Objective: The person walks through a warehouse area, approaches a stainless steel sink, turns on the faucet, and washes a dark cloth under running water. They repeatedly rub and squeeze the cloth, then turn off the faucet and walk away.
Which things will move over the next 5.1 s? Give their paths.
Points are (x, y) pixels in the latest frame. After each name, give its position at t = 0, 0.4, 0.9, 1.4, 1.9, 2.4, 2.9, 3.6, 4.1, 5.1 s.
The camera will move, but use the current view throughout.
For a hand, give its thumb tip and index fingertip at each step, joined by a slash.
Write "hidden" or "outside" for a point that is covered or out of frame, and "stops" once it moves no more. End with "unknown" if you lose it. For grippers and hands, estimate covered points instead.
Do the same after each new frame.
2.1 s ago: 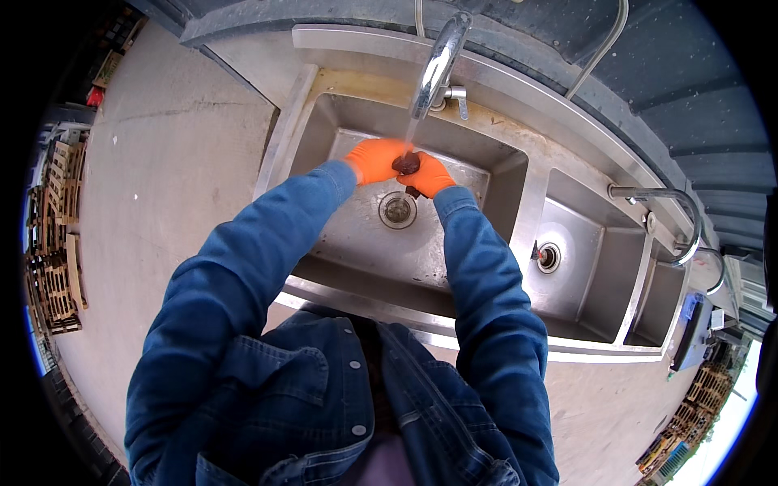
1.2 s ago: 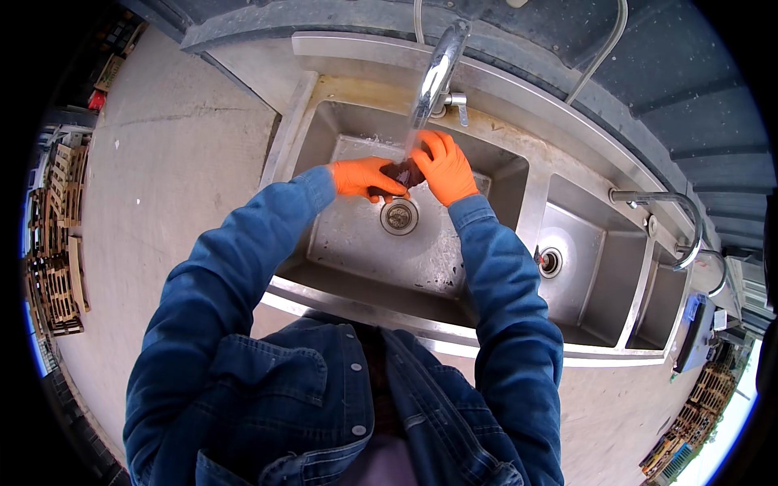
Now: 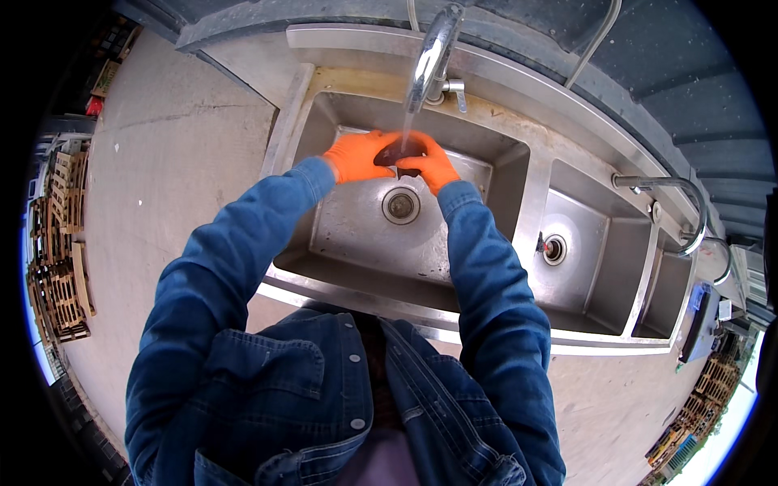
dark brown cloth: (399, 152) (392, 158) (372, 159) (385, 180) (408, 161) (410, 161) (409, 154) (381, 167) (393, 168) (405, 160)
left hand: (388, 174)/(399, 136) (389, 173)/(396, 139) (381, 148)/(387, 157) (403, 175)/(406, 184) (397, 168)/(405, 156) (399, 163)/(403, 150) (401, 171)/(406, 139) (388, 139)/(404, 159) (382, 198)/(390, 173) (394, 176)/(394, 151)
right hand: (401, 164)/(408, 136) (405, 150)/(405, 143) (401, 171)/(411, 134) (418, 163)/(406, 148) (409, 169)/(415, 157) (395, 176)/(403, 166) (411, 171)/(423, 149) (412, 152)/(404, 135) (414, 163)/(407, 151) (402, 174)/(425, 151)

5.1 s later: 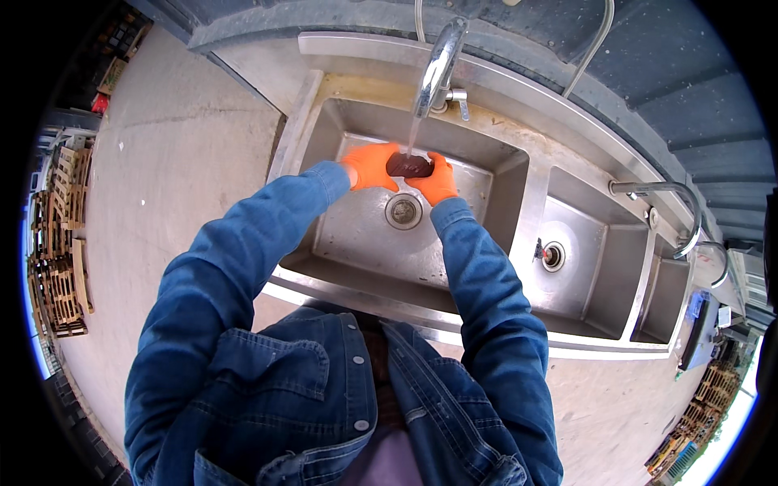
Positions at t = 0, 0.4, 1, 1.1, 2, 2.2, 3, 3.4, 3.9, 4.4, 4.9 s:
dark brown cloth: (410, 165) (413, 162) (418, 165) (417, 167) (407, 172) (408, 169) (403, 186) (406, 188) (404, 177) (405, 169) (410, 172)
left hand: (399, 181)/(399, 156) (415, 178)/(411, 174) (403, 148)/(401, 144) (402, 145)/(400, 141) (393, 152)/(399, 152) (397, 152)/(398, 153) (401, 161)/(403, 162) (396, 160)/(399, 162) (385, 147)/(390, 153) (389, 162)/(403, 166) (380, 140)/(397, 140)
right hand: (406, 179)/(428, 157) (412, 165)/(416, 164) (419, 180)/(419, 176) (417, 181)/(417, 178) (430, 156)/(424, 158) (427, 155)/(425, 156) (426, 164)/(434, 172) (410, 166)/(414, 173) (426, 156)/(425, 160) (431, 147)/(428, 145) (438, 152)/(439, 152)

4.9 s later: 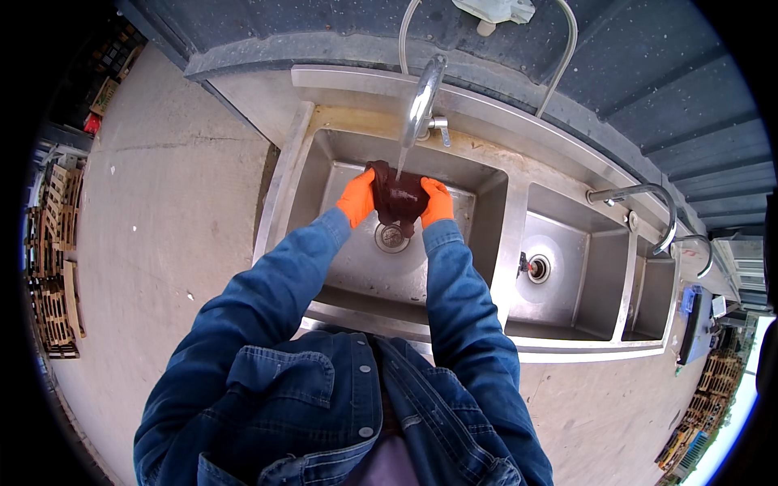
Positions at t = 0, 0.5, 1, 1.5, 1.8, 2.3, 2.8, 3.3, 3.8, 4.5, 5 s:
dark brown cloth: (397, 197) (388, 192) (385, 199) (397, 197) (407, 193) (383, 189) (383, 184) (386, 192) (392, 192) (393, 193) (386, 197)
left hand: (369, 168)/(385, 167) (369, 161)/(387, 169) (370, 191)/(363, 181) (338, 185)/(340, 186) (348, 166)/(353, 168) (370, 151)/(371, 149) (370, 142)/(378, 141) (358, 173)/(351, 178) (382, 166)/(399, 184) (378, 162)/(388, 165) (375, 166)/(398, 178)
right hand: (423, 177)/(424, 177) (408, 186)/(409, 185) (434, 181)/(434, 178) (466, 170)/(464, 166) (478, 191)/(473, 190) (409, 200)/(420, 193) (417, 183)/(389, 182) (404, 181)/(407, 167) (381, 199)/(390, 196) (404, 180)/(406, 182) (377, 191)/(377, 176)

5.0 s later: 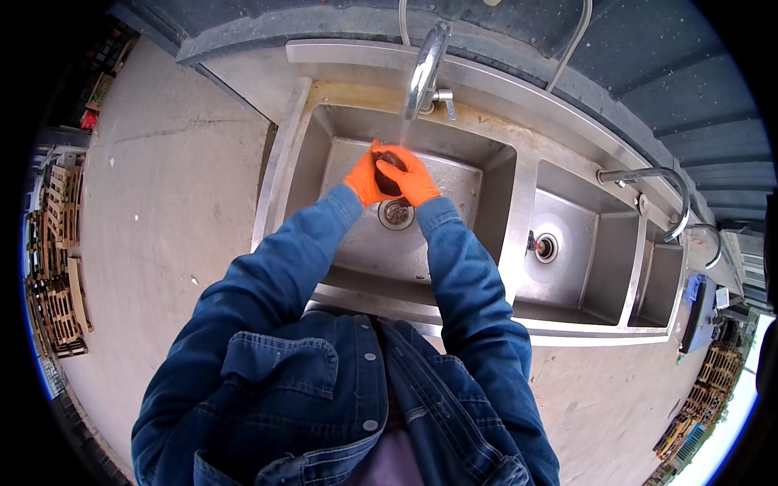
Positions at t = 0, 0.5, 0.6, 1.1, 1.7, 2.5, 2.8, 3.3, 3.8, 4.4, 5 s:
dark brown cloth: (388, 173) (395, 163) (399, 162) (388, 156) (400, 165) (388, 160) (401, 171) (381, 154) (388, 154) (398, 172) (405, 156)
left hand: (376, 141)/(401, 152) (382, 143)/(392, 143) (381, 143)/(391, 140) (379, 130)/(390, 139) (390, 136)/(399, 137) (388, 141)/(401, 147) (392, 145)/(400, 150) (372, 133)/(384, 140) (378, 136)/(394, 141) (381, 146)/(398, 155) (386, 141)/(401, 149)
right hand: (379, 167)/(378, 151) (403, 166)/(409, 144) (412, 160)/(422, 142) (383, 165)/(392, 160) (412, 149)/(402, 158) (393, 149)/(397, 154) (413, 150)/(417, 155) (378, 175)/(392, 156) (394, 148)/(400, 154) (393, 159)/(409, 149) (392, 169)/(392, 171)

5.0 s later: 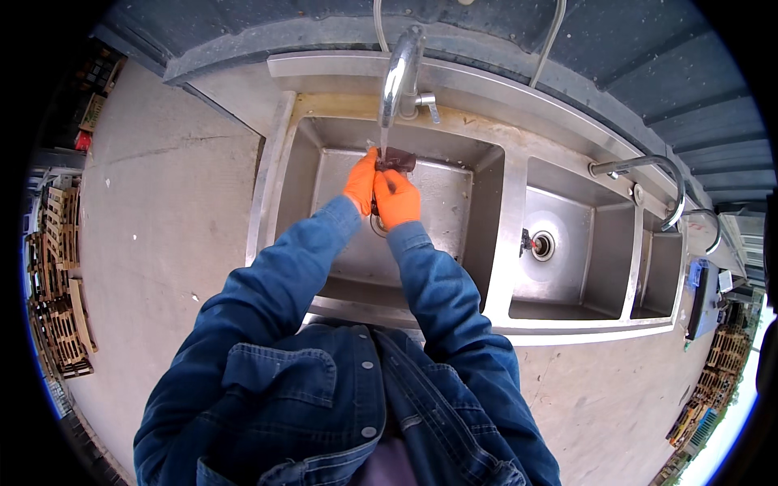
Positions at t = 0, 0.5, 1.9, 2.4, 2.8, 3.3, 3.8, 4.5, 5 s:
dark brown cloth: (391, 164) (391, 187) (387, 183) (382, 176) (382, 181) (372, 177) (391, 172) (374, 176) (384, 179)
left hand: (371, 149)/(387, 156) (375, 159)/(386, 164) (376, 151)/(383, 158) (378, 152)/(382, 157) (383, 167)/(383, 153) (378, 171)/(383, 153) (370, 145)/(377, 148) (366, 148)/(365, 144) (341, 170)/(344, 160)
right hand: (378, 177)/(379, 179) (404, 179)/(409, 181) (401, 164)/(404, 169) (372, 183)/(387, 162) (387, 174)/(387, 156) (395, 159)/(391, 159) (408, 148)/(398, 152) (431, 174)/(431, 164) (444, 154)/(440, 143)

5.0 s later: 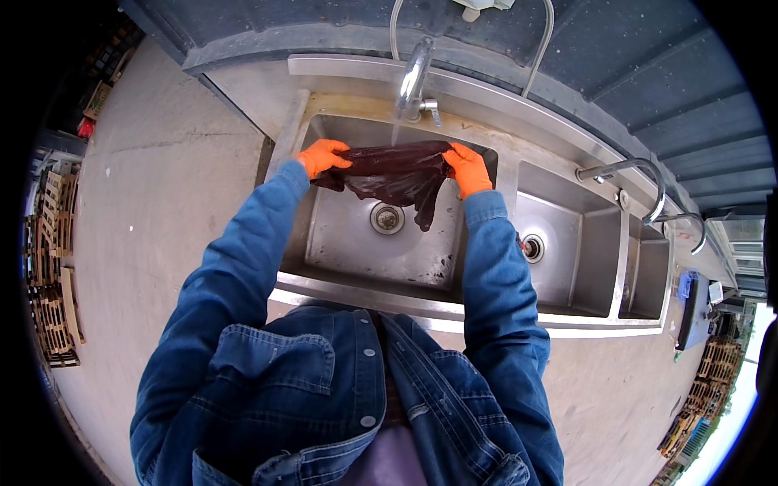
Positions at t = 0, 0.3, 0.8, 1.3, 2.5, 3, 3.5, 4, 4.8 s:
dark brown cloth: (389, 173) (412, 171) (414, 170) (361, 167) (381, 153) (387, 168) (384, 163) (376, 171) (393, 152)
left hand: (349, 163)/(352, 155) (355, 169)/(354, 168) (356, 141)/(356, 144) (335, 119)/(346, 122) (385, 133)/(392, 132) (365, 181)/(355, 156) (391, 174)/(395, 161) (394, 177)/(397, 175) (383, 155)/(389, 148)
right hand: (444, 151)/(441, 143) (462, 143)/(462, 137) (490, 155)/(487, 154) (414, 159)/(412, 158) (367, 169)/(377, 154) (395, 163)/(399, 152) (398, 171)/(405, 141) (403, 160)/(387, 129) (389, 168)/(392, 153)

